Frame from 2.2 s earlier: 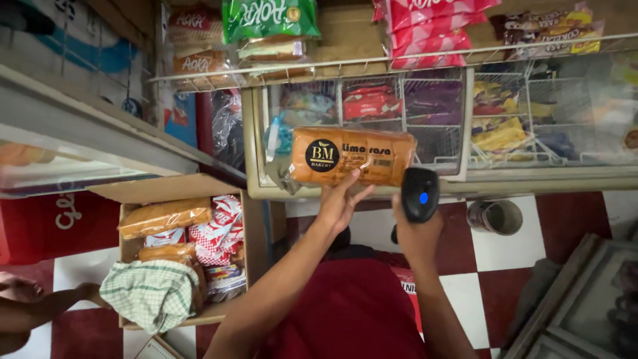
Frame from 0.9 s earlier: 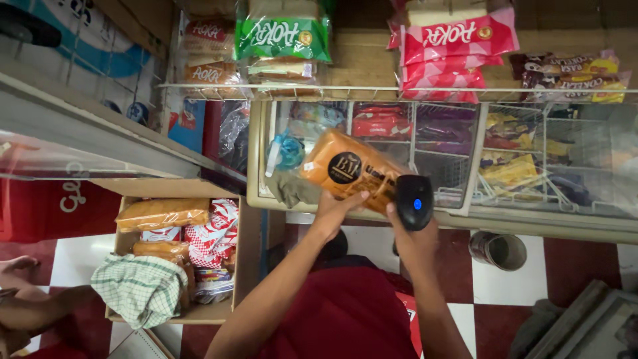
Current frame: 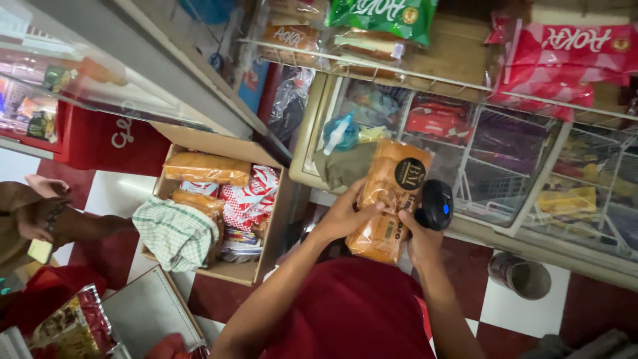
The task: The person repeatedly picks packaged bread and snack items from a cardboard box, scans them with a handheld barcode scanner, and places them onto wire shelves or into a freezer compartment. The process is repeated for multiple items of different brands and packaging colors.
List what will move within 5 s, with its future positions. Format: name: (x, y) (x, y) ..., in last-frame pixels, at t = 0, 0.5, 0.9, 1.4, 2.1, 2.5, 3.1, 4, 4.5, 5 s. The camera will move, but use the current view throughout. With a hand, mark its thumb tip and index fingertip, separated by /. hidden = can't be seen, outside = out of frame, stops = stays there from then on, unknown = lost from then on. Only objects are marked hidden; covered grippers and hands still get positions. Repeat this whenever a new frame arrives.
BM Bakery long bread pack: (391, 201) (393, 201) (374, 207) (393, 204) (414, 195) (426, 187) (384, 192) (196, 314) outside outside
black handheld barcode scanner: (435, 205) (437, 211) (428, 226) (443, 210) (465, 202) (480, 197) (444, 182) (225, 273) (170, 347) outside
left hand: (381, 206)/(377, 179) (385, 207)/(377, 175) (378, 180)/(384, 177) (393, 183)/(390, 172) (402, 183)/(405, 165) (412, 168)/(417, 161) (359, 187)/(367, 163) (158, 352)/(168, 325) outside outside
right hand: (400, 214)/(419, 194) (401, 214)/(417, 203) (397, 223)/(409, 213) (408, 218)/(421, 212) (433, 206)/(453, 189) (446, 199)/(466, 185) (409, 194)/(423, 182) (230, 302)/(221, 277) outside/(171, 358) outside

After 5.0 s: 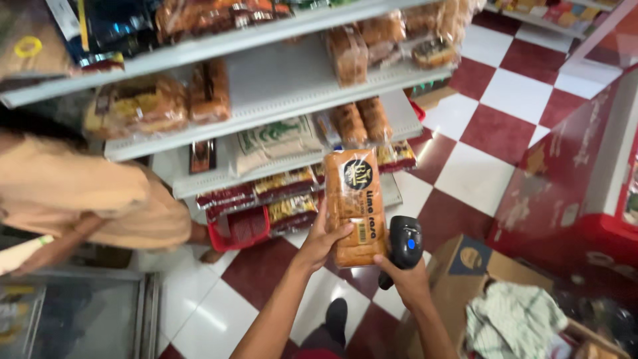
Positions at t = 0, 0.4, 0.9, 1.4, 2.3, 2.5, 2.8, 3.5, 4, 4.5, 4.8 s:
BM Bakery long bread pack: (356, 207) (326, 141) (326, 79) (329, 67) (295, 64) (295, 64) hidden hidden hidden hidden hidden
black handheld barcode scanner: (404, 243) (372, 163) (375, 103) (364, 91) (431, 239) (444, 307) outside outside outside outside outside
green and white checkered cloth: (513, 321) (513, 321) (513, 321) (513, 321) (513, 321) (513, 321) (513, 321) outside outside (473, 358) outside
BreadMart square bun pack: (475, 285) (475, 285) (475, 285) (475, 285) (475, 285) (475, 285) (475, 285) (475, 285) (475, 285) (447, 289) (460, 298)
left hand: (352, 225)/(334, 190) (317, 153)/(303, 132) (323, 120)/(311, 96) (326, 93)/(321, 76) (416, 233)/(414, 237) (423, 288)/(422, 288) (451, 310)/(457, 307) outside (473, 335)/(475, 329) (463, 320)/(497, 305) (483, 321)/(512, 304)
right hand: (376, 258)/(388, 233) (344, 175)/(354, 164) (350, 102)/(359, 99) (346, 102)/(350, 98) (413, 231)/(419, 226) (427, 294)/(434, 292) outside outside outside outside outside

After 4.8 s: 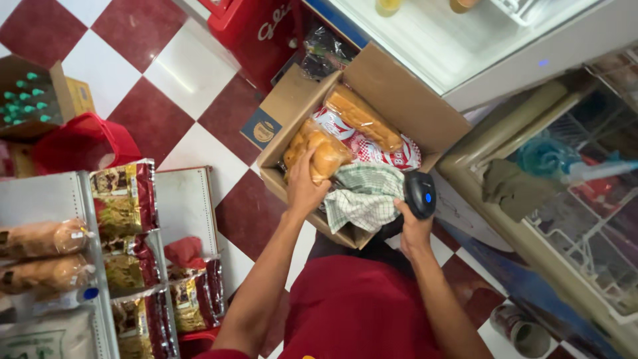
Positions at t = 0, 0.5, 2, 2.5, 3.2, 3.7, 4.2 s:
black handheld barcode scanner: (420, 194) (439, 194) (554, 238) outside (595, 200) (599, 220) (599, 220)
green and white checkered cloth: (365, 197) (421, 227) (590, 282) outside outside stops
BreadMart square bun pack: (317, 153) (403, 193) (489, 207) (493, 213) (527, 224) (550, 226) (520, 223)
left hand: (326, 180)/(312, 148) (393, 203)/(383, 162) (480, 210)/(489, 214) (486, 208)/(501, 223) (520, 214)/(525, 225) (507, 185)/(534, 212) (500, 212)/(495, 211)
right hand: (396, 202)/(411, 184) (413, 202)/(420, 192) (537, 241)/(543, 237) outside (576, 207)/(610, 199) (587, 239)/(591, 232) (569, 239)/(616, 222)

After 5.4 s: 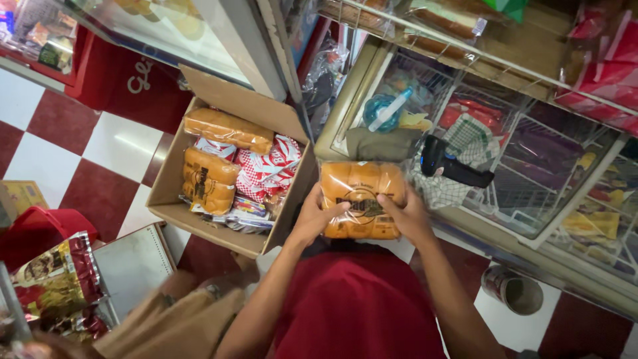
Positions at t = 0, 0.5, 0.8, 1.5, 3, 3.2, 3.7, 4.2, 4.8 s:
black handheld barcode scanner: (446, 163) (436, 157) (448, 147) (423, 226) (422, 194) (369, 187) (195, 234) outside outside
BreadMart square bun pack: (362, 200) (369, 183) (369, 179) (405, 156) (351, 196) (298, 214) (135, 325) outside outside
left hand: (347, 206)/(339, 180) (353, 184)/(347, 165) (351, 178)/(350, 165) (384, 161)/(382, 139) (334, 196)/(335, 171) (289, 214)/(282, 189) (142, 340)/(129, 316) outside outside
right hand: (381, 198)/(387, 179) (427, 176)/(443, 148) (438, 163)/(460, 148) (400, 245)/(405, 237) (390, 203)/(401, 192) (339, 209)/(346, 195) (187, 265)/(192, 255) outside outside

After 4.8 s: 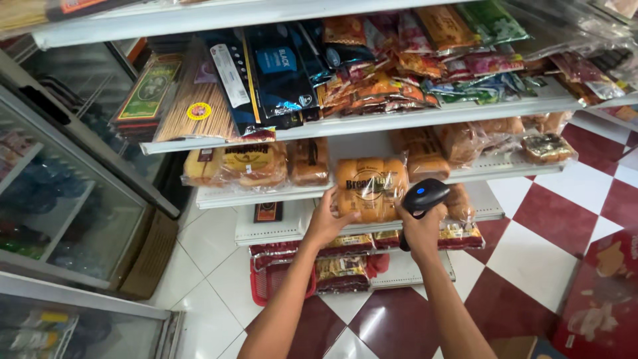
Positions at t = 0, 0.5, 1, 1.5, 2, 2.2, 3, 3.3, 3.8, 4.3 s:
black handheld barcode scanner: (424, 198) (414, 179) (402, 177) (439, 323) outside outside outside outside outside outside
BreadMart square bun pack: (370, 189) (367, 154) (367, 154) (363, 140) (363, 140) hidden hidden hidden hidden hidden
left hand: (359, 215)/(338, 184) (350, 186)/(340, 171) (346, 181)/(337, 163) (394, 305)/(395, 305) outside outside outside outside outside outside
right hand: (397, 204)/(410, 202) (388, 183)/(395, 181) (385, 191)/(398, 176) (415, 325)/(425, 320) outside outside outside outside outside outside

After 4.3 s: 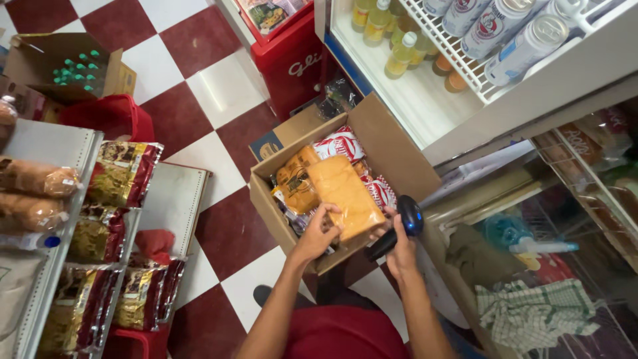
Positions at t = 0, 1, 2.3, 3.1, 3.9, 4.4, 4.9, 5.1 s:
black handheld barcode scanner: (407, 218) (447, 285) (411, 328) (408, 329) (374, 273) (189, 303) (4, 320) outside
BM Bakery long bread pack: (345, 197) (378, 242) (378, 286) (366, 289) (324, 269) (129, 328) outside outside
left hand: (341, 229)/(339, 214) (378, 261)/(371, 239) (369, 293)/(376, 268) (367, 299)/(376, 267) (316, 271)/(313, 241) (108, 351)/(100, 336) outside outside
right hand: (396, 220)/(388, 211) (421, 285)/(431, 268) (379, 323)/(393, 315) (392, 343)/(403, 331) (351, 289)/(358, 271) (184, 343)/(185, 311) outside/(5, 332) outside

